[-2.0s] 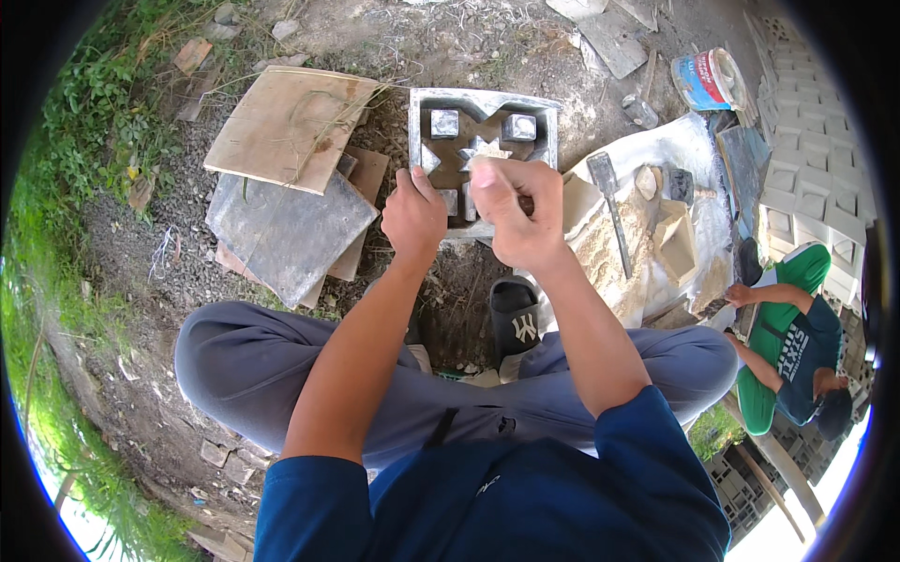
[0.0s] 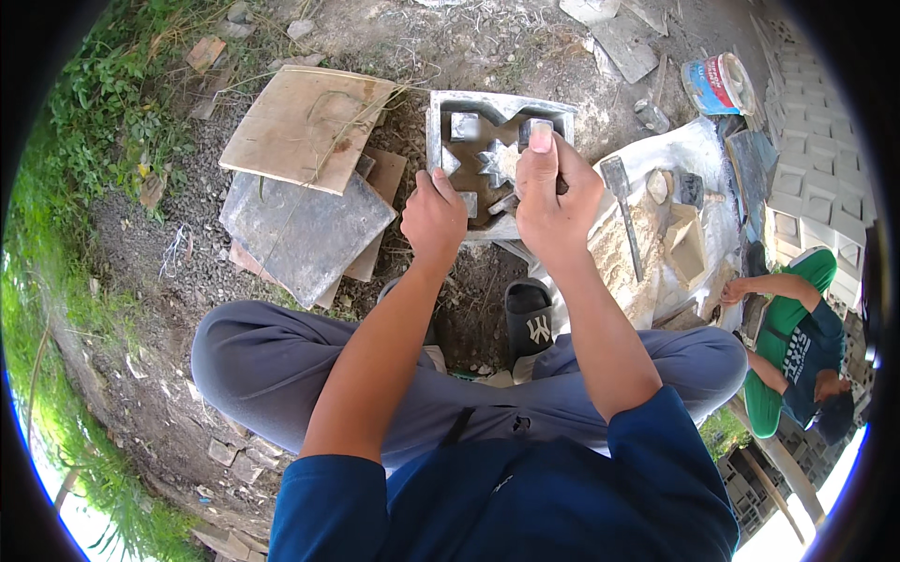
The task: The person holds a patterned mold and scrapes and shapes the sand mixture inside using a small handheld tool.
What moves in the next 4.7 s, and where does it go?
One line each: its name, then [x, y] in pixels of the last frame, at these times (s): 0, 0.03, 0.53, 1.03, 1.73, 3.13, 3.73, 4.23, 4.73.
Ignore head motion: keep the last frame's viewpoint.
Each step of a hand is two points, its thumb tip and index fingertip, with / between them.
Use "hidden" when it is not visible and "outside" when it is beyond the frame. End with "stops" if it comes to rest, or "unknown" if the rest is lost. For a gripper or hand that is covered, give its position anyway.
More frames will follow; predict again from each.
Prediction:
small metal tamping tool: [503, 205] [503, 211] [495, 212] [506, 215] [512, 215] [509, 207] [513, 214] [518, 214] [525, 211]
right hand: [540, 127]/[530, 168] [532, 123]/[525, 165] [533, 124]/[517, 176] [571, 176]/[557, 226] [584, 174]/[549, 215] [579, 198]/[552, 237] [576, 215]/[553, 256] [580, 211]/[562, 256] [586, 221]/[550, 237]

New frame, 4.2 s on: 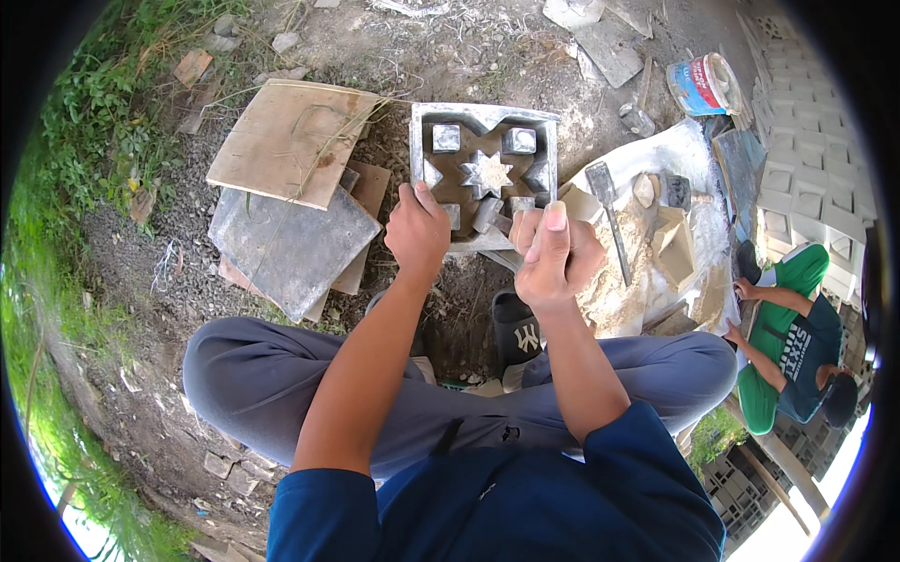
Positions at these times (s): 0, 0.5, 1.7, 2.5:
small metal tamping tool: [499, 222] [505, 220] [496, 217] [539, 240]
right hand: [561, 218]/[545, 263] [567, 228]/[532, 245] [516, 179]/[517, 216] [589, 186]/[567, 232]

